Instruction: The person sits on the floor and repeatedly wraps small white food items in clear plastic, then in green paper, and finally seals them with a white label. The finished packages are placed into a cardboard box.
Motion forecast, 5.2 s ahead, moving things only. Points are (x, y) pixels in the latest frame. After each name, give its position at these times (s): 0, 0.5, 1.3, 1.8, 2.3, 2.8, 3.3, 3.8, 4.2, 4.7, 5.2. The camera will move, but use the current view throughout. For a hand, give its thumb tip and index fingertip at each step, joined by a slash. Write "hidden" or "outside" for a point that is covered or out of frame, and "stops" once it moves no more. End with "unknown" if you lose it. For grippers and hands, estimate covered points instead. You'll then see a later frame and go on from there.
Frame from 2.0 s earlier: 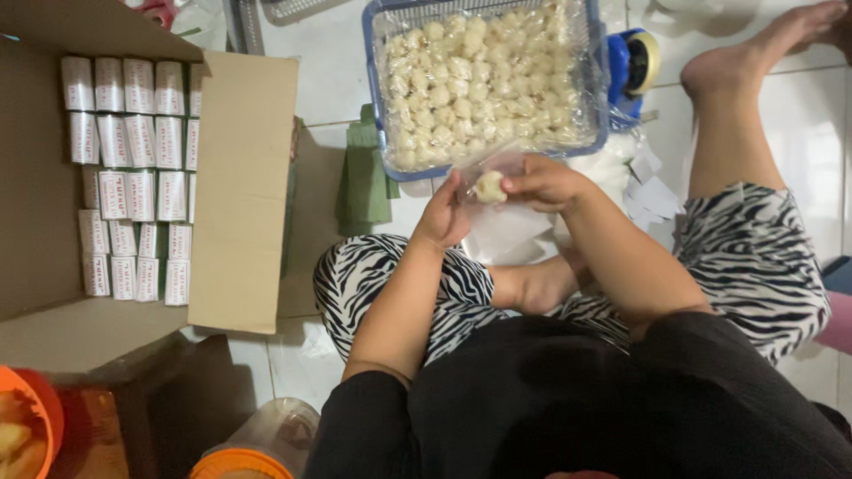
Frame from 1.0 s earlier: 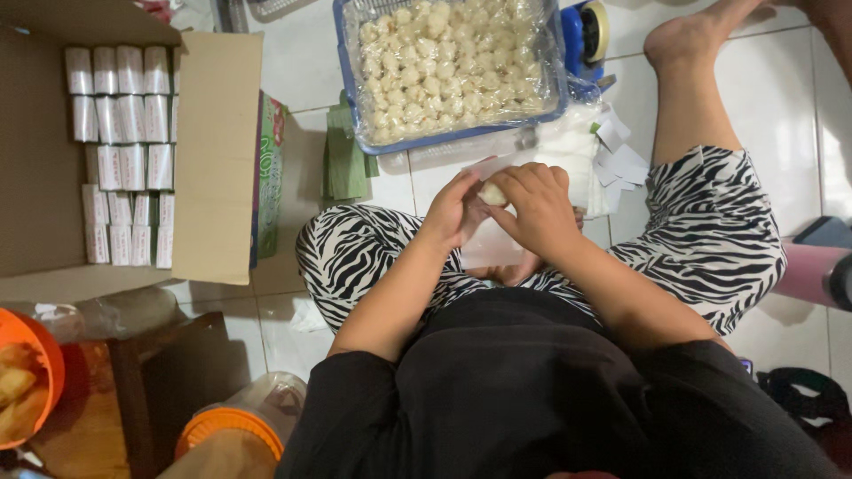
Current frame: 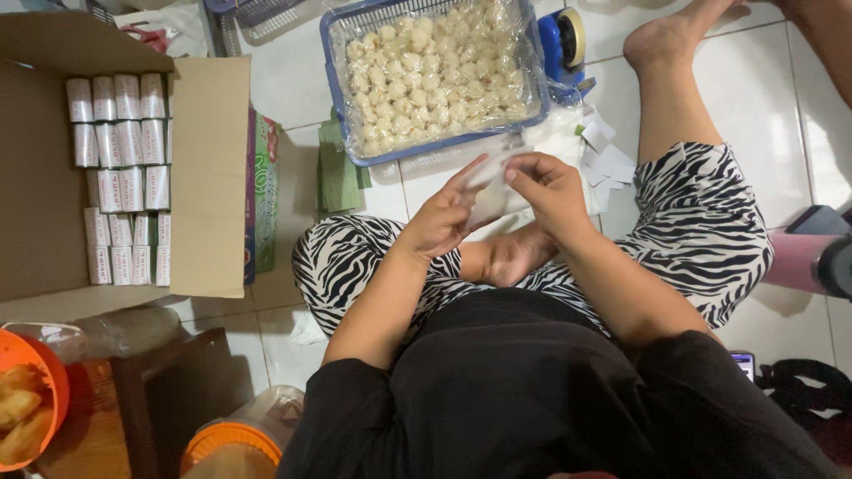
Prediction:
small white food ball: (484, 193) (505, 200) (500, 196) (509, 206) (510, 202) hidden hidden hidden hidden hidden (491, 178)
clear plastic wrapping sheet: (490, 190) (491, 192) (499, 188) (501, 199) (497, 197) (488, 194) (472, 197) (480, 190) (476, 189) (474, 193) (489, 169)
left hand: (472, 212)/(489, 162) (475, 216)/(495, 176) (509, 212)/(505, 180) (511, 216)/(510, 186) (510, 206)/(511, 191) (515, 207)/(516, 191) (505, 208)/(503, 182) (503, 201)/(504, 185) (476, 181)/(491, 168) (468, 184)/(486, 175) (349, 157)/(309, 153)
right hand: (512, 175)/(509, 165) (513, 183)/(513, 173) (514, 190)/(529, 130) (500, 178)/(502, 171) (509, 184)/(504, 174) (506, 185)/(502, 178) (498, 197)/(494, 189) (500, 180)/(498, 173) (504, 192)/(491, 177) (506, 210)/(487, 186) (501, 176)/(497, 168)

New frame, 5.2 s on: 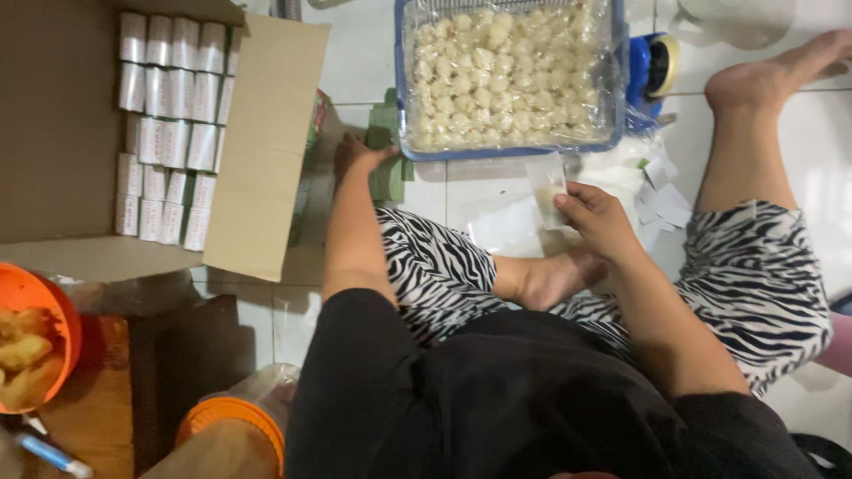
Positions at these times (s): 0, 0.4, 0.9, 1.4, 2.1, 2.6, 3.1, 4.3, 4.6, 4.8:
small white food ball: (547, 200) (541, 196) (536, 186) (549, 194) (555, 226) hidden hidden hidden hidden hidden
clear plastic wrapping sheet: (547, 189) (539, 187) (535, 174) (547, 180) (559, 204) hidden hidden hidden hidden hidden
green leaf wrapper: hidden hidden (537, 195) (550, 205) (553, 237) (580, 218) (570, 231) (565, 224) (557, 224) (551, 225)
left hand: (398, 146)/(356, 134) (362, 122)/(354, 114) (511, 182)/(528, 172) (554, 200)/(556, 188) (550, 216)/(558, 206) (567, 239)/(573, 213) (561, 233)/(561, 226) (537, 216)/(554, 204) (538, 231)/(546, 202) (541, 232)/(543, 208)
right hand: (560, 200)/(554, 189) (552, 196)/(549, 185) (546, 192)/(547, 175) (561, 202)/(566, 187) (564, 255)/(543, 241) (580, 230)/(600, 209) (576, 244)/(577, 225) (578, 250)/(577, 231) (566, 239)/(569, 211) (564, 236)/(557, 215)

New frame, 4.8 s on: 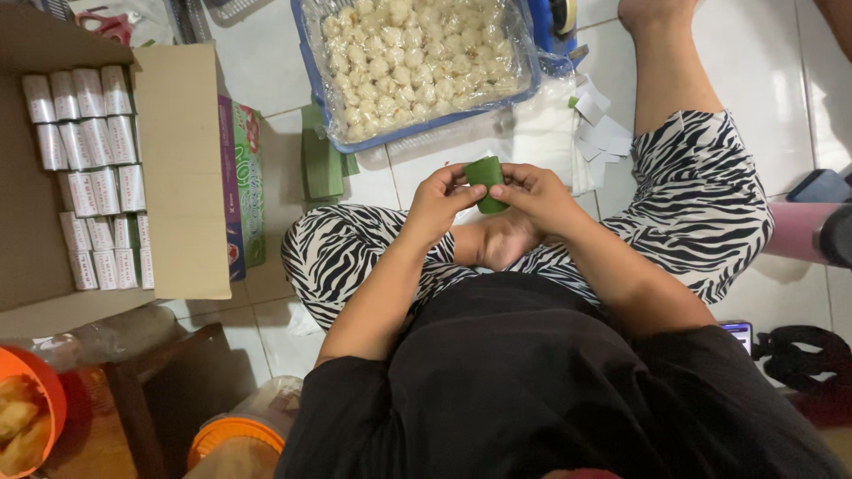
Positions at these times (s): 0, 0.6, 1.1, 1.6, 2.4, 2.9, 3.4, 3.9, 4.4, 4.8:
green leaf wrapper: (486, 184) (531, 155) (514, 172) (499, 170) (491, 180) (477, 184) stops
small clear plastic sleeve: hidden (465, 178) (461, 169) (496, 179) (491, 172) stops
white label with red print: hidden hidden hidden hidden hidden hidden (588, 102) (588, 104) (554, 128) (518, 157)
left hand: (478, 193)/(477, 169) (479, 173)/(468, 159) (465, 153)/(460, 128) (496, 174)/(484, 158) (491, 183)/(488, 168) (477, 183)/(458, 163) (469, 180)/(451, 160) stops
right hand: (498, 191)/(490, 172) (537, 155)/(531, 151) (519, 164)/(512, 164) (508, 169)/(500, 164) (502, 181)/(492, 171) (558, 127)/(564, 116) (582, 115)/(594, 90) (573, 119)/(594, 95) (545, 129)/(549, 128) (525, 157)/(523, 154)

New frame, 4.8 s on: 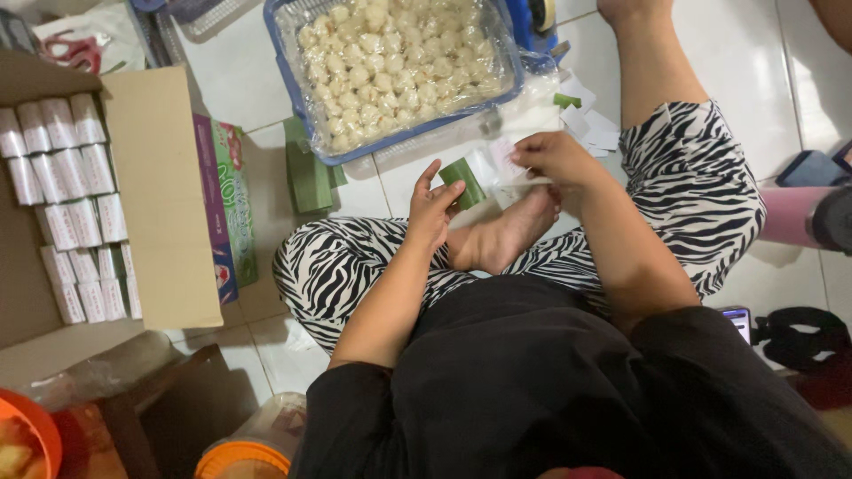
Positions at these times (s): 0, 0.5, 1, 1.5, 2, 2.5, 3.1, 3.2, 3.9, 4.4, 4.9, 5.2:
green leaf wrapper: (462, 184) (463, 182) (460, 183) (460, 182) (475, 190) (465, 185) (469, 184) (470, 180) (474, 182) (477, 184) (479, 204) (481, 206)
small clear plastic sleeve: (474, 176) (471, 176) (469, 177) (467, 177) (477, 191) (468, 187) (470, 185) (471, 183) (474, 183) (477, 185) (479, 204) (481, 206)
white label with red print: (506, 158) (484, 170) (469, 178) (462, 180) (483, 195) (471, 192) (478, 194) (480, 191) (479, 190) (479, 186) hidden hidden
left hand: (459, 185)/(440, 163) (459, 183)/(438, 159) (463, 185)/(432, 154) (463, 184)/(433, 155) (478, 194)/(473, 179) (468, 185)/(457, 176) (472, 188)/(464, 166) (472, 185)/(468, 169) (472, 183)/(469, 173) (468, 181)/(468, 175) (479, 223)/(477, 197) (481, 219)/(477, 193)
right hand: (513, 158)/(511, 156) (492, 171)/(493, 172) (479, 179)/(485, 174) (479, 175)/(481, 170) (507, 165)/(492, 138) (480, 207)/(478, 152) (486, 183)/(483, 164) (487, 181)/(487, 153) (481, 188)/(482, 166) (486, 216)/(470, 203) (487, 212)/(487, 191) (486, 214)/(486, 196)

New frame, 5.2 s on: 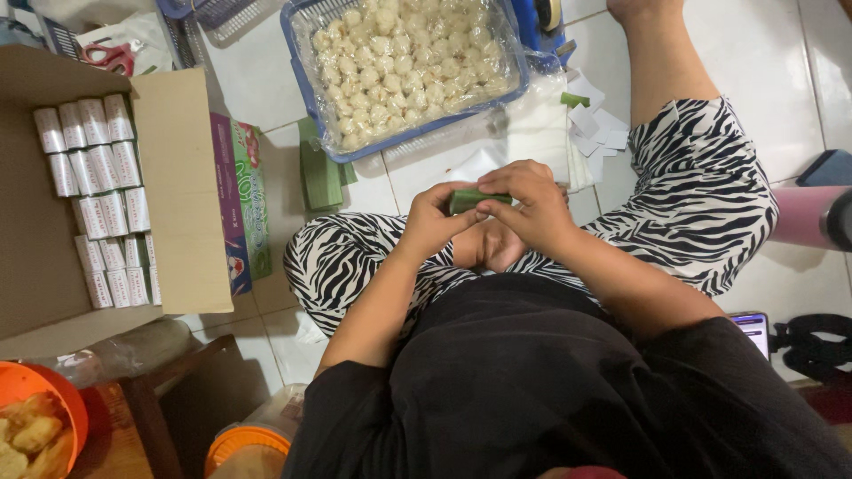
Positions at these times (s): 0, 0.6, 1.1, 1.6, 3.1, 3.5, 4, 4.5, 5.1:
green leaf wrapper: (481, 201) (475, 202) (465, 193) (461, 186) (469, 172) (464, 175) (457, 199) (463, 198) (475, 190)
small clear plastic sleeve: (481, 201) (475, 202) (465, 193) (461, 186) (469, 172) (464, 174) (457, 199) (463, 198) (475, 190)
white label with red print: hidden hidden hidden hidden hidden (465, 166) hidden hidden (472, 189)
left hand: (482, 214)/(479, 189) (480, 214)/(468, 172) (470, 203)/(451, 157) (465, 196)/(442, 152) (465, 192)/(462, 177) (460, 195)/(470, 185) (467, 208)/(459, 185) (472, 213)/(455, 186) (467, 213)/(459, 172)
right hand: (485, 208)/(485, 191) (528, 118)/(531, 96) (556, 36)/(558, 39) (566, 70)/(569, 71) (495, 189)/(490, 159) (481, 182)/(490, 148) (475, 194)/(471, 179) (482, 188)/(470, 179) (492, 213)/(486, 168)

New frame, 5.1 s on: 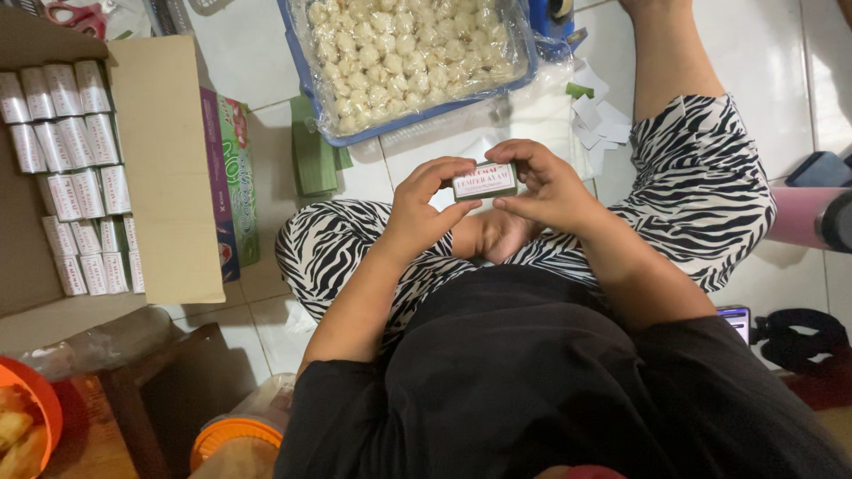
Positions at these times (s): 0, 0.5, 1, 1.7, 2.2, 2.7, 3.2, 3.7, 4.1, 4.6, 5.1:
green leaf wrapper: (486, 181) (463, 178) outside hidden hidden hidden hidden hidden hidden hidden hidden
small clear plastic sleeve: (486, 181) (463, 178) outside hidden hidden hidden hidden hidden hidden hidden hidden
white label with red print: (483, 180) (464, 176) outside hidden hidden hidden hidden hidden hidden hidden hidden
clear plastic wrapping sheet: hidden hidden hidden hidden (537, 119) (541, 134) (541, 134) (538, 133) (541, 137) (552, 126) (547, 151)
left hand: (477, 205)/(472, 162) (464, 201)/(459, 155) outside (17, 194)/(2, 193) (302, 141)/(273, 122) (470, 183)/(470, 152) (523, 139)/(511, 131) (532, 124)/(519, 130) (525, 127)/(522, 138) (552, 141)/(543, 124) (534, 188)/(535, 179)
right hand: (502, 205)/(498, 158) (484, 203)/(481, 143) (483, 163)/(479, 119) (467, 163)/(459, 130) (508, 150)/(543, 120) (553, 112)/(571, 110) (566, 102)/(568, 111) (552, 109)/(557, 109) (578, 107)/(582, 110) (577, 111)/(573, 109) (567, 117)/(554, 115)

